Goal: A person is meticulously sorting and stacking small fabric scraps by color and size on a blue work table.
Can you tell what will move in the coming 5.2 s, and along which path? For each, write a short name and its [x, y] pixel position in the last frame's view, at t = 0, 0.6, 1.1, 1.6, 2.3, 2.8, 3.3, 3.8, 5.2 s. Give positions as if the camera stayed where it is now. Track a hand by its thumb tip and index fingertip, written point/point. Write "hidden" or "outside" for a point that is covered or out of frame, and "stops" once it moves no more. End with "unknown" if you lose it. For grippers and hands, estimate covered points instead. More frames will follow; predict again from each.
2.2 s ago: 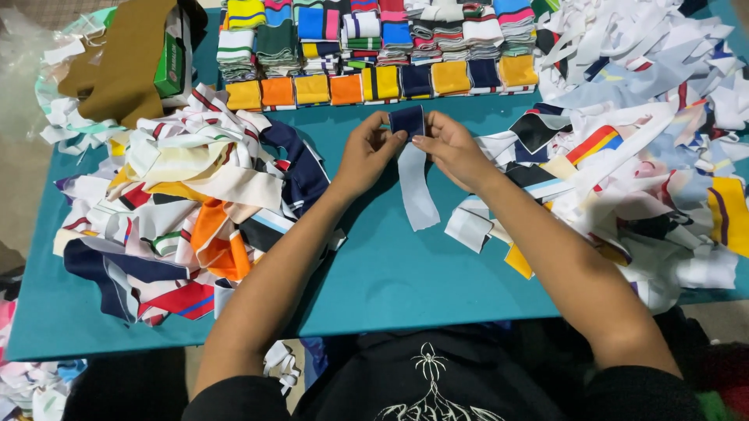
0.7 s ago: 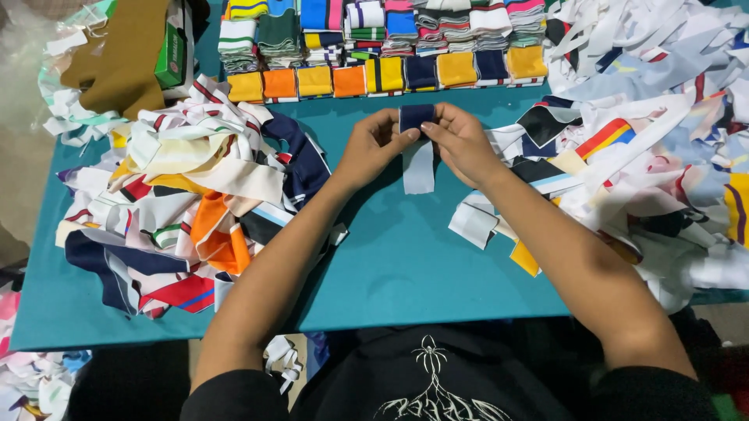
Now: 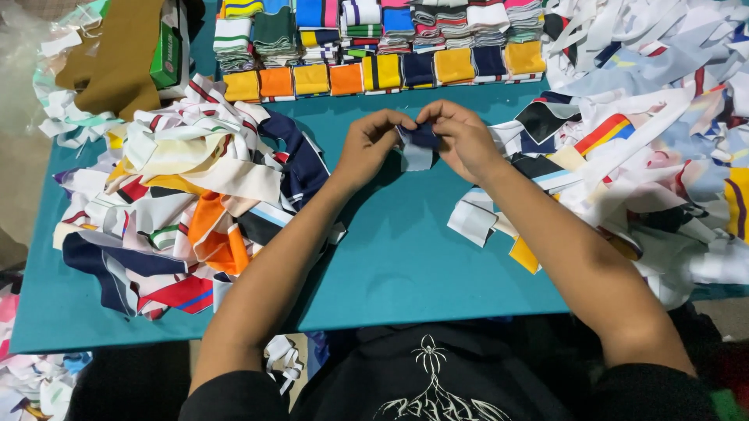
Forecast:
navy and pale blue fabric strip: [418, 140] [412, 120] [405, 122] [408, 124] [408, 121] [419, 130] [416, 134] [414, 135] [350, 82]
left hand: [396, 128]/[415, 122] [410, 130]/[404, 102] [401, 119]/[401, 118] [403, 121]/[405, 121] [404, 123]/[406, 118] [403, 132]/[418, 125] [409, 130]/[411, 122] [410, 128]/[409, 125] [348, 66]/[343, 72]
right hand: [430, 124]/[421, 119] [416, 125]/[411, 122] [410, 137]/[406, 130] [403, 150]/[401, 130] [413, 130]/[402, 125] [431, 118]/[414, 118] [418, 123]/[417, 111] [415, 127]/[412, 122] [412, 125]/[413, 119]

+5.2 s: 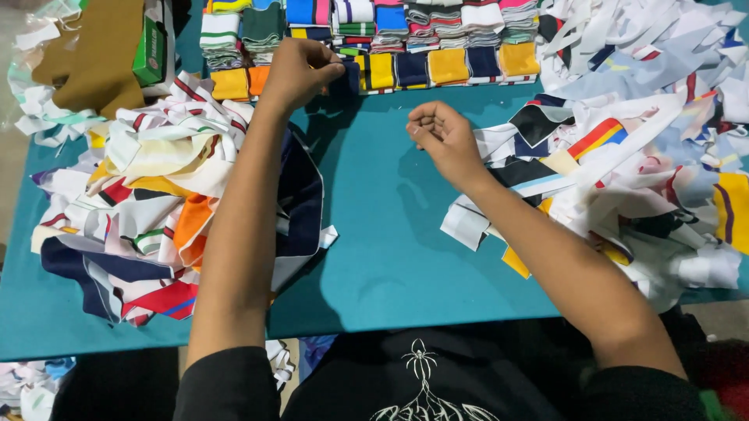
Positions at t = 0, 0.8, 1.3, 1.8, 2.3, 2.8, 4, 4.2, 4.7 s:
left hand: [343, 64]/[337, 70] [346, 75]/[343, 53] [346, 91]/[353, 74] [390, 143]/[391, 139] stops
right hand: [408, 125]/[409, 119] [408, 128]/[408, 121] [407, 130]/[407, 123] [407, 138]/[405, 141] [543, 142]/[549, 142] [535, 144]/[535, 129] [533, 124]/[535, 102] [526, 116]/[520, 102] [416, 173]/[403, 163]

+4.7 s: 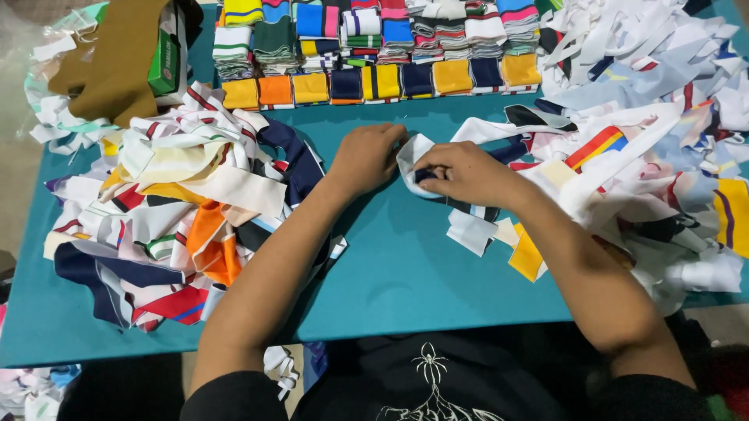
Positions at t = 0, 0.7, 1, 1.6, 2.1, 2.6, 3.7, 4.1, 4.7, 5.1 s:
navy and pale blue fabric strip: hidden hidden [429, 147] [389, 101] [321, 119] [347, 126] [395, 99] [382, 108] [409, 112] [405, 156]
navy, yellow and white fabric strip: [421, 171] [438, 179] [438, 179] [438, 179] [465, 131] [566, 126] stops
left hand: [397, 149]/[402, 147] [405, 142]/[410, 134] [436, 162]/[443, 127] [288, 61]/[298, 65] [325, 57]/[310, 93] [359, 78]/[338, 113] [395, 100]/[392, 35] [397, 96]/[385, 42] [409, 122]/[403, 105] [414, 114]/[365, 148]
right hand: [424, 180]/[411, 171] [524, 90]/[529, 89] [425, 139]/[421, 135] [453, 124]/[447, 130] [486, 153]/[474, 146] [458, 148]/[459, 129] [411, 106]/[409, 121] [400, 128]/[414, 140] [441, 73]/[434, 82] [428, 105]/[419, 93]

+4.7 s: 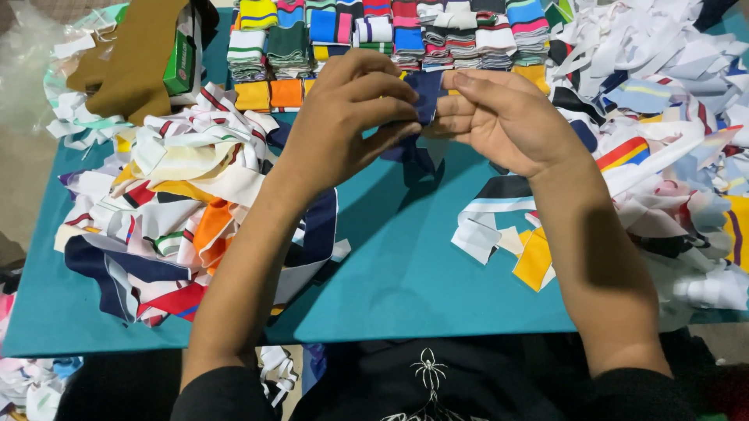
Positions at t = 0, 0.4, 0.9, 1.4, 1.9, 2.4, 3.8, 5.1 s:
navy and pale blue fabric strip: [421, 117] [416, 160] [461, 112] [462, 131] [435, 135] [435, 131] [434, 130] [439, 102]
left hand: [421, 127]/[415, 110] [427, 119]/[377, 151] [451, 177]/[458, 181] [431, 155]/[430, 118] [444, 97]/[411, 118] [432, 88]/[423, 104] [436, 95]/[434, 103] [426, 94]/[436, 85]
right hand: [455, 79]/[447, 88] [440, 111]/[432, 99] [504, 30]/[499, 41] [491, 42]/[501, 84] [450, 81]/[438, 87] [452, 83]/[447, 104] [440, 94]/[439, 98] [448, 92]/[445, 78]

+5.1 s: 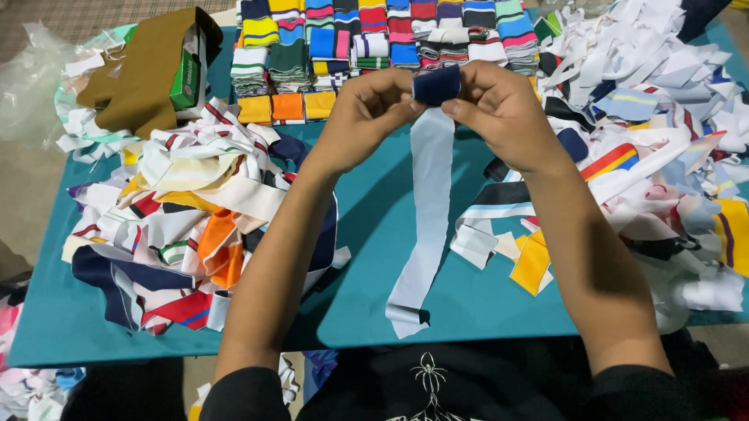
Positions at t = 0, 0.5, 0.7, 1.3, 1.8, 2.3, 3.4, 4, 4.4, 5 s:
navy and pale blue fabric strip: [434, 115] [431, 133] [429, 131] [433, 106] [431, 108] [427, 137] [431, 100] [430, 134] [426, 123] [427, 94]
left hand: [422, 107]/[430, 99] [430, 113]/[430, 108] [430, 113]/[431, 102] [433, 113]/[429, 100] [413, 113]/[420, 105] [427, 114]/[429, 106] [424, 115]/[418, 112] [414, 99]/[432, 111] [423, 109]/[429, 93] [423, 105]/[417, 109]
right hand: [443, 105]/[440, 92] [459, 97]/[440, 81] [440, 102]/[443, 105] [435, 108]/[424, 81] [438, 114]/[426, 89] [456, 99]/[436, 99] [433, 111]/[431, 97] [456, 108]/[437, 103] [437, 109]/[426, 94] [430, 107]/[424, 92]

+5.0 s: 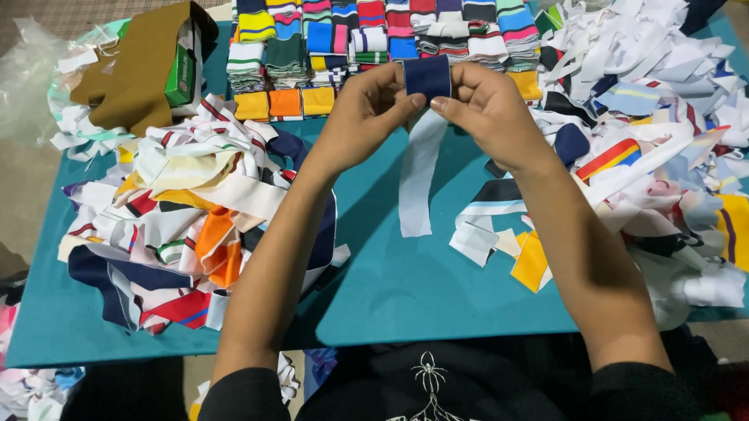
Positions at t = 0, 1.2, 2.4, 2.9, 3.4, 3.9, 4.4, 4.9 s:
navy and pale blue fabric strip: [427, 89] [437, 100] [432, 124] [429, 111] [434, 93] [429, 86] [436, 122] [428, 107]
left hand: [423, 101]/[417, 104] [432, 107]/[435, 70] [405, 94]/[431, 100] [431, 103]/[430, 93] [432, 111]/[410, 117] [428, 110]/[430, 90] [412, 95]/[432, 105] [423, 98]/[424, 71]
right hand: [430, 102]/[424, 87] [441, 97]/[438, 84] [458, 97]/[442, 90] [443, 93]/[424, 46] [443, 83]/[438, 77] [431, 101]/[428, 82] [459, 96]/[442, 93] [437, 105]/[430, 93]

